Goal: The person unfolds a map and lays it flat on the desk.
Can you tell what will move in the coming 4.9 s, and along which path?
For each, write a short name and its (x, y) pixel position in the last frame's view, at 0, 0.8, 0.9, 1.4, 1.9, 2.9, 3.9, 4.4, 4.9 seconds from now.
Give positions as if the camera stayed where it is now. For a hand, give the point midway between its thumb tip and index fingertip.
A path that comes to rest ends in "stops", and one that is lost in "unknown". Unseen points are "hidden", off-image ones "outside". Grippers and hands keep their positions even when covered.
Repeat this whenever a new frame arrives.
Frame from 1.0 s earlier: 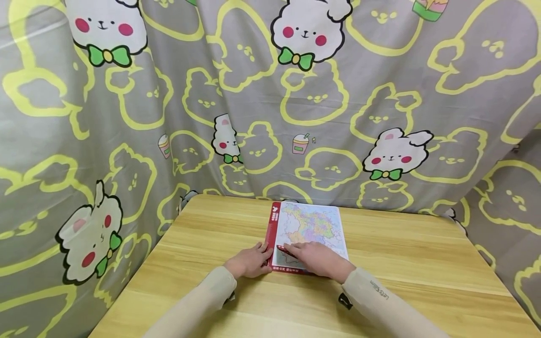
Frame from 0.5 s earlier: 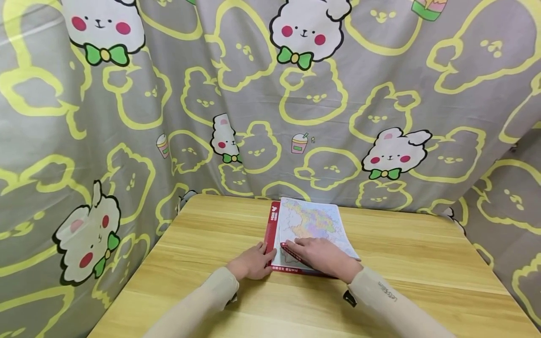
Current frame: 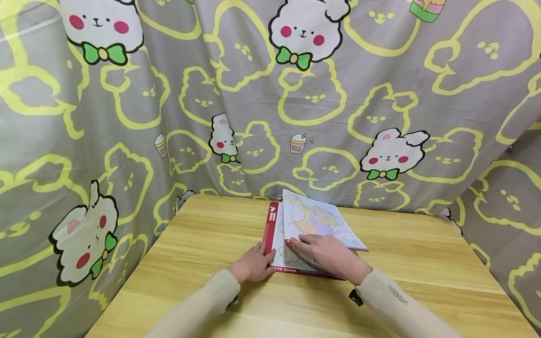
right hand: (299, 247) (308, 247) (310, 246) (319, 243) (322, 241) (335, 238) (343, 235) (349, 236) (353, 238)

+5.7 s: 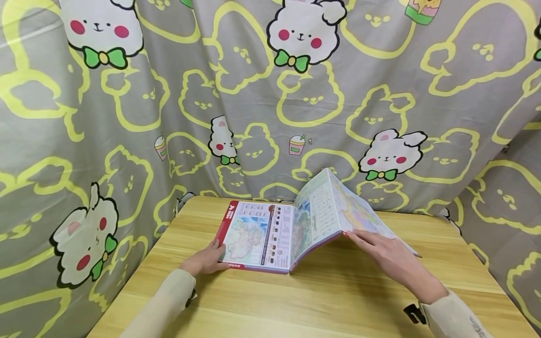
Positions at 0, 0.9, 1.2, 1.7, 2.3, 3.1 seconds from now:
folding map with red border: (313, 225) (312, 226) (310, 226) (308, 227) (304, 230) (303, 236)
left hand: (226, 258) (220, 256) (218, 256) (213, 254) (211, 252) unknown
right hand: (357, 243) (363, 247) (363, 247) (363, 251) (365, 262) (362, 272)

